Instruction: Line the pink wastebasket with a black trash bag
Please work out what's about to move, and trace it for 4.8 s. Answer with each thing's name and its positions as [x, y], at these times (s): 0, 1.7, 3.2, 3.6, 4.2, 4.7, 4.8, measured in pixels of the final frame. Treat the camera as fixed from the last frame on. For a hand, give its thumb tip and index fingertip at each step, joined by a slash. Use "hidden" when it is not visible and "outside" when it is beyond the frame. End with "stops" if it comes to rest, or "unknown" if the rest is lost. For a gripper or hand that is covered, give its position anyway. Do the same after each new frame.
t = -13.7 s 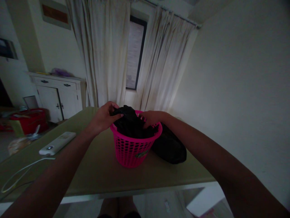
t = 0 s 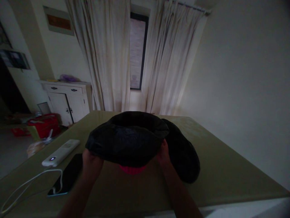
black trash bag: [129, 139] [136, 125] [131, 119] [131, 130] [134, 126] [140, 124] [139, 126]
left hand: [106, 145]/[106, 137] [123, 137]/[125, 141] [106, 98]/[99, 86] [116, 127]/[117, 96] [117, 106]/[118, 107] [134, 115]/[133, 112] [136, 114]/[135, 112]
right hand: [157, 140]/[158, 135] [150, 89]/[144, 96] [178, 100]/[174, 98] [124, 132]/[121, 126] [159, 113]/[159, 112] [153, 119]/[150, 109] [146, 106]/[145, 105]

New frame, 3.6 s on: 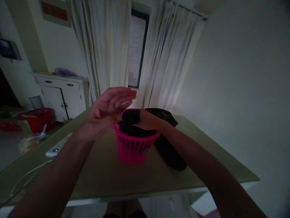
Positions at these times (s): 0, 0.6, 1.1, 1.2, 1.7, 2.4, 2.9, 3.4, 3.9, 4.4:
black trash bag: [134, 124] [136, 120] [141, 119] [140, 120] [134, 124] [133, 122] [134, 124] [134, 125] [135, 127] hidden
left hand: [127, 118]/[128, 93] [122, 102]/[123, 103] [136, 111]/[135, 108] [138, 110]/[137, 108] [132, 96]/[134, 97] [129, 97]/[134, 100] [125, 108]/[131, 105] [123, 104]/[125, 109] [113, 115]/[106, 104] [134, 135]/[131, 139]
right hand: [127, 125]/[125, 120] [158, 110]/[158, 109] [153, 115]/[150, 106] [148, 103]/[146, 102] [130, 104]/[133, 107] [133, 100]/[134, 105] [132, 113]/[131, 114] [140, 116]/[136, 117] [146, 115]/[141, 112] unknown

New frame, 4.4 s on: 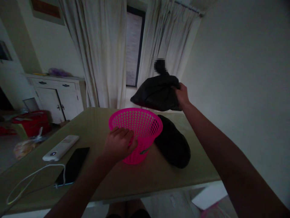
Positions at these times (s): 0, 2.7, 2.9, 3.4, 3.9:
black trash bag: [173, 144] [215, 95] [161, 91] [135, 101] [131, 112]
left hand: [134, 135]/[131, 139] [170, 106]/[160, 101] [126, 86]/[118, 81] [106, 82]/[97, 78] [112, 88]/[102, 87]

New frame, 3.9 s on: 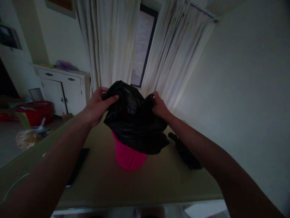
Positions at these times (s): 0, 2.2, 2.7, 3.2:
black trash bag: [136, 121] [136, 136] [136, 139] [133, 136]
left hand: [120, 95]/[109, 92] [120, 125]/[120, 125] [112, 126]/[113, 116] [144, 156]/[133, 153]

